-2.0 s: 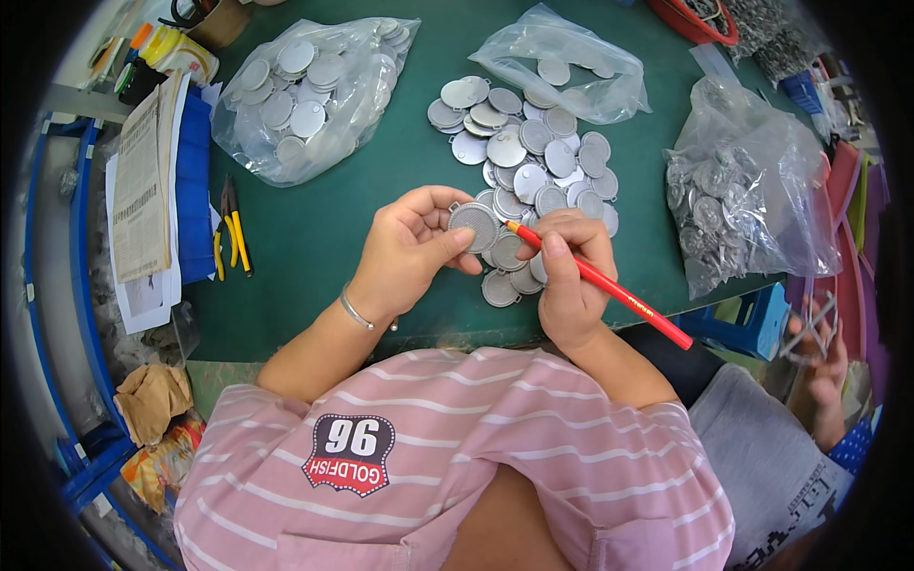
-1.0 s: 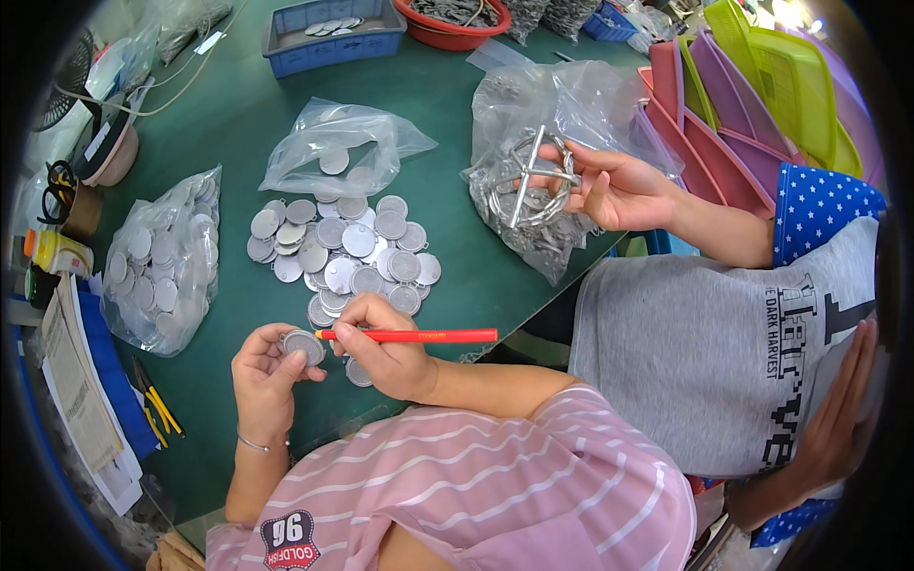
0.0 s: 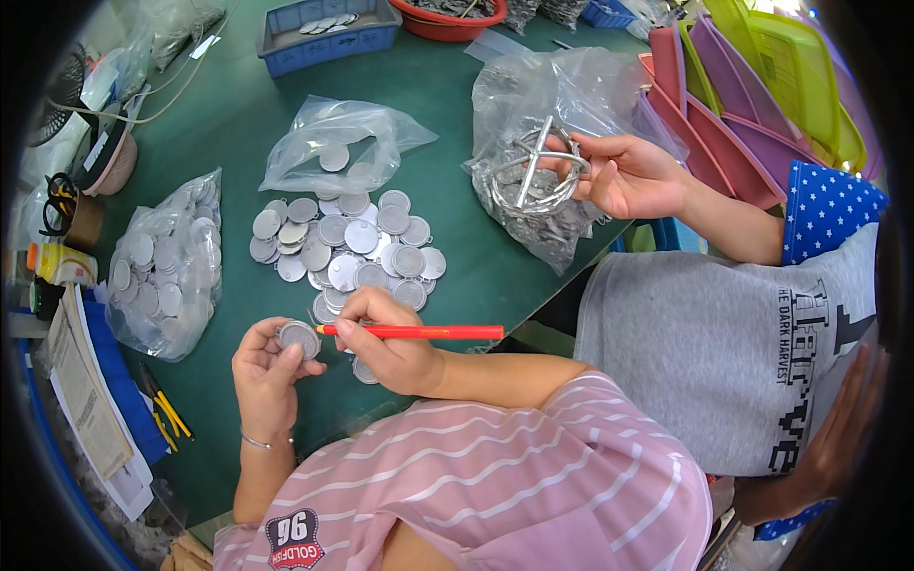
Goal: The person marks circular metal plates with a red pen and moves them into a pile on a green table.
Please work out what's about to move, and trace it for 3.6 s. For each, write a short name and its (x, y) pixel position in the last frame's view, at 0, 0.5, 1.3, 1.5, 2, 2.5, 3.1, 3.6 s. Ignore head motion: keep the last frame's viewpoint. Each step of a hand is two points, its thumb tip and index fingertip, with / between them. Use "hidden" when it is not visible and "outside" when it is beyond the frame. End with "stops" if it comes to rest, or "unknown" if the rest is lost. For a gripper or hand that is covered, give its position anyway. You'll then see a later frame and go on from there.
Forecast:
red marking pencil: (411, 331) (470, 450) (440, 441) (434, 439) (420, 434) (417, 375) stops
right hand: (344, 327)/(351, 332) (380, 402)/(393, 432) (310, 516)/(306, 550) (303, 516)/(297, 546) (328, 404)/(316, 398) (357, 357)/(357, 354) stops

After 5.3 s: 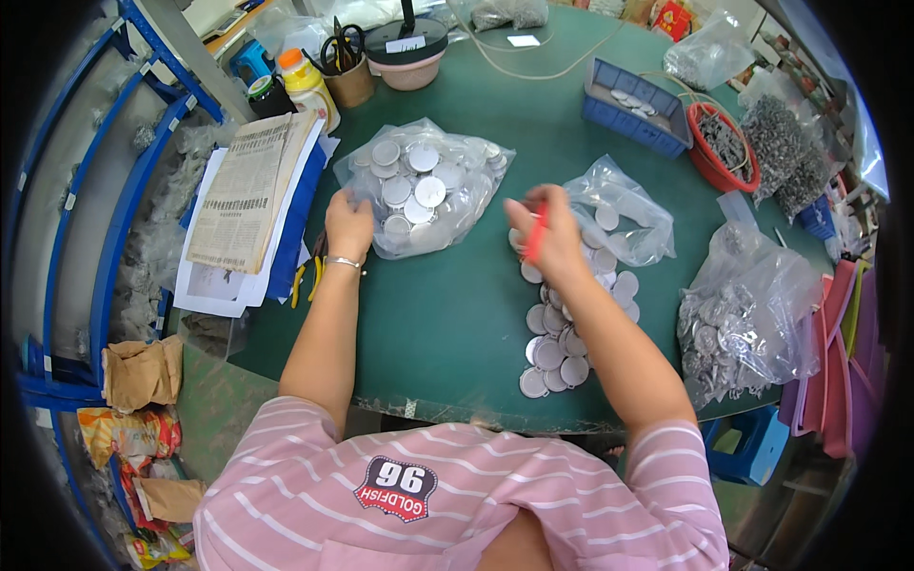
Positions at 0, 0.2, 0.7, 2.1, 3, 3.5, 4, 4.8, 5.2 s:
red marking pencil: (536, 234) (489, 174) (626, 348) (554, 372) (657, 268) (615, 348) (601, 331) (567, 372) (632, 378)
large clear bag full of metal discs: (420, 188) (424, 162) (438, 172) stops
small clear bag with a few discs: (621, 214) (621, 214) (621, 214) (621, 214) (605, 198) (608, 207) stops
pile of round metal discs: (568, 317) (568, 317) (568, 317) (545, 326) (528, 329) (527, 339) (531, 322) stops
left hand: (365, 200)/(349, 190) (359, 151)/(348, 130) (513, 254)/(518, 239) (524, 330)/(534, 304) (597, 270)/(610, 258) (542, 285)/(540, 277) (528, 398)/(552, 367) (533, 326)/(529, 319) (523, 307)/(521, 311)
right hand: (512, 211)/(530, 203) (483, 166)/(496, 158) (623, 304)/(632, 301) (527, 378)/(566, 334) (657, 232)/(668, 233) (612, 310)/(619, 307) (609, 314)/(625, 310) (561, 328)/(578, 323) (607, 333)/(600, 311)

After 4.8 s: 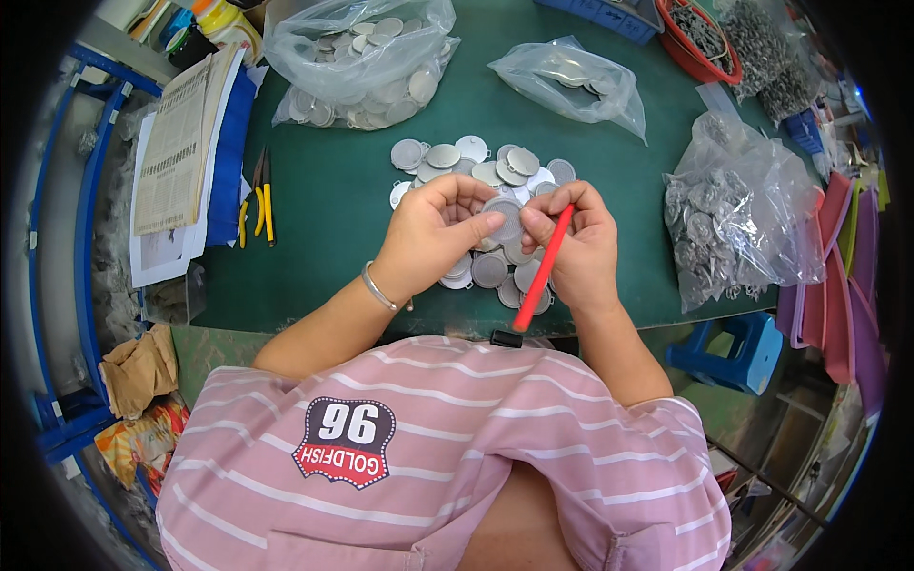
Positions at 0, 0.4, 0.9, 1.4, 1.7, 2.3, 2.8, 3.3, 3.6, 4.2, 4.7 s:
red marking pencil: (544, 267) (622, 270) (606, 291) (602, 291) (609, 292) (612, 279) (601, 304) (597, 301) (600, 304) (584, 306) (608, 258)
round silver metal disc: (503, 218) (489, 204) (493, 207) (498, 217) (498, 220) (502, 224) (496, 220) (500, 224) (497, 218) (499, 215) (518, 212)
left hand: (497, 217)/(492, 209) (482, 195)/(481, 201) (486, 202)/(485, 203) (490, 213)/(491, 205) (489, 217)/(491, 208) (493, 218)/(495, 213) (488, 212)/(486, 215) (491, 217)/(489, 216) (488, 209)/(485, 211) stops
right hand: (530, 216)/(550, 208) (586, 217)/(575, 194) (553, 247)/(556, 246) (548, 245)/(552, 244) (553, 243)/(554, 244) (561, 237)/(559, 237) (545, 259)/(550, 258) (540, 253)/(546, 254) (541, 257)/(549, 258) (524, 261)/(531, 250) (557, 213)/(558, 205)

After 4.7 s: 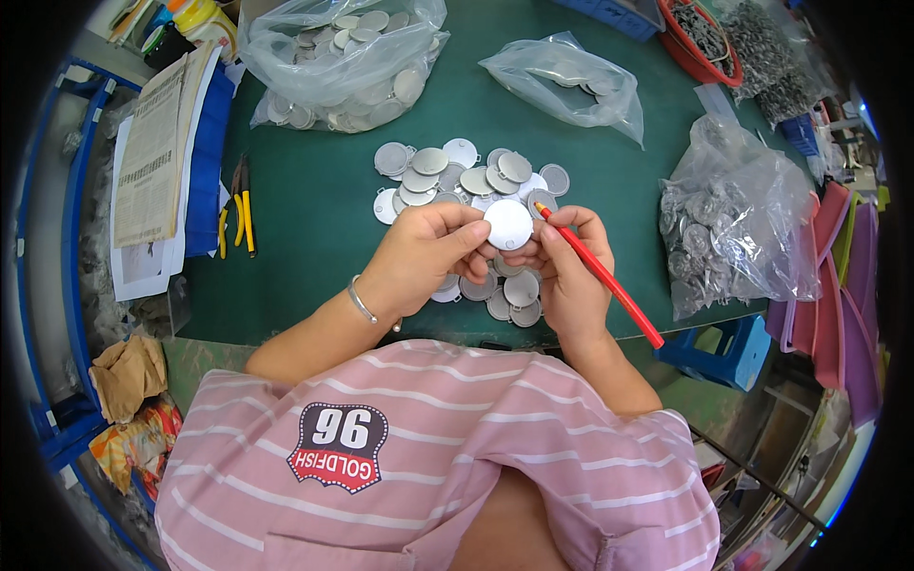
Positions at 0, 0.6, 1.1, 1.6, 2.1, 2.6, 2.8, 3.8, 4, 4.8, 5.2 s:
red marking pencil: (603, 274) (591, 280) (568, 277) (574, 265) (602, 298) (568, 290) (551, 290) (598, 295) (598, 294) (587, 198) (650, 53)
round silver metal disc: hidden hidden hidden (511, 212) (484, 210) (500, 227) (490, 220) (482, 229) (482, 229) (493, 185) hidden
left hand: (483, 221)/(496, 227) (358, 55)/(386, 50) (432, 183)/(425, 163) (501, 234)/(493, 204) (480, 203)/(473, 191) (495, 240)/(493, 216) (479, 209)/(480, 200) (480, 214)/(487, 204) (482, 214)/(487, 207) (461, 197)/(464, 182) (422, 193)/(426, 183)
right hand: (550, 226)/(551, 216) (548, 231)/(546, 223) (520, 235)/(519, 228) (526, 211)/(538, 203) (563, 239)/(566, 222) (522, 235)/(541, 225) (515, 241)/(526, 224) (551, 251)/(550, 255) (549, 250)/(548, 254) (515, 162)/(520, 156) (621, 8)/(628, 5)

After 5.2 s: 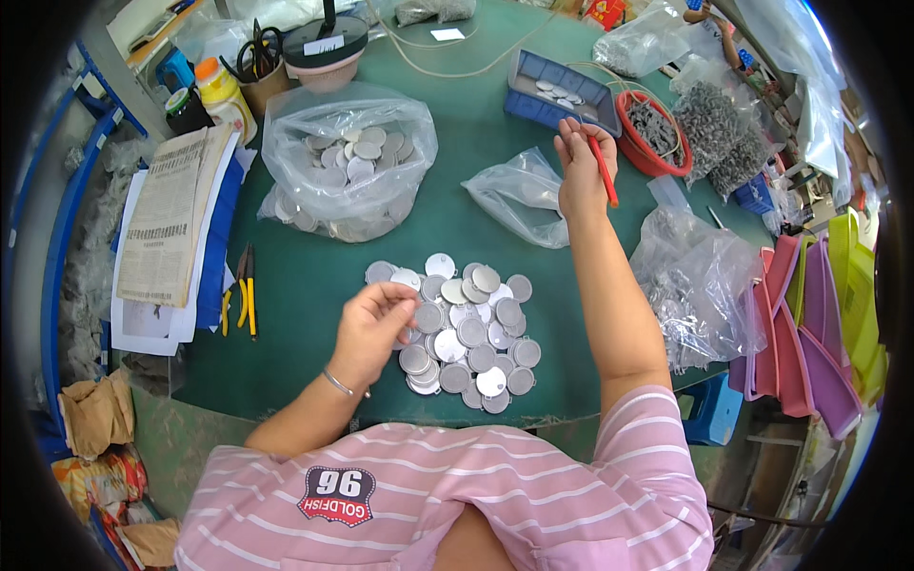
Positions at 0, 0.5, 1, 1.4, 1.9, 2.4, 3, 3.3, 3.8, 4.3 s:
red marking pencil: (601, 168) (553, 344) (522, 364) (550, 384) (545, 386) (549, 384) (548, 377) (548, 384) (540, 392) (533, 391)
round silver metal disc: (381, 274) (388, 274) (460, 336) (455, 332) (453, 335) (454, 341) (454, 342) (450, 332) stops
left hand: (409, 302)/(412, 293) (398, 276)/(388, 265) (462, 326)/(461, 317) (456, 318)/(458, 316) (455, 321)/(457, 319) (456, 327)/(457, 323) (457, 328)/(460, 324) (451, 315)/(454, 319) stops
right hand: (578, 131)/(585, 125) (514, 303)/(513, 293) (485, 323)/(487, 311) (518, 347)/(516, 341) (500, 356)/(500, 361) (500, 354)/(501, 361) (503, 350)/(501, 353) (508, 351)/(507, 355) (495, 362)/(498, 366) (485, 360)/(490, 362)

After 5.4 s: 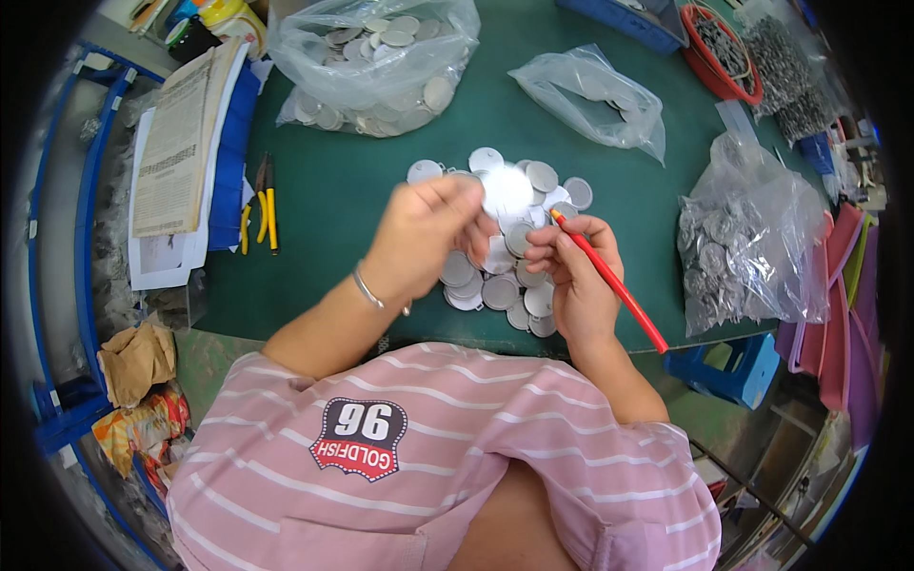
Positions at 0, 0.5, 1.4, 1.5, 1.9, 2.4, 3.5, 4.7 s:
red marking pencil: (611, 280) (607, 283) (610, 288) (611, 293) (610, 312) (600, 316) (594, 324) (621, 290)
round silver metal disc: (426, 174) (426, 175) (495, 216) (497, 218) (499, 225) (502, 232) (502, 231) hidden
left hand: (465, 177)/(483, 192) (424, 176)/(415, 157) (499, 215)/(499, 195) (500, 215)/(500, 196) (500, 212)/(499, 203) (502, 219)/(498, 208) (500, 212)/(491, 210) (508, 255)/(512, 235)
right hand: (566, 235)/(566, 225) (560, 239)/(559, 231) (573, 227)/(576, 201) (574, 233)/(577, 207) (566, 265)/(567, 262) (549, 269)/(550, 269) (543, 280)/(549, 279) (587, 229)/(584, 222)

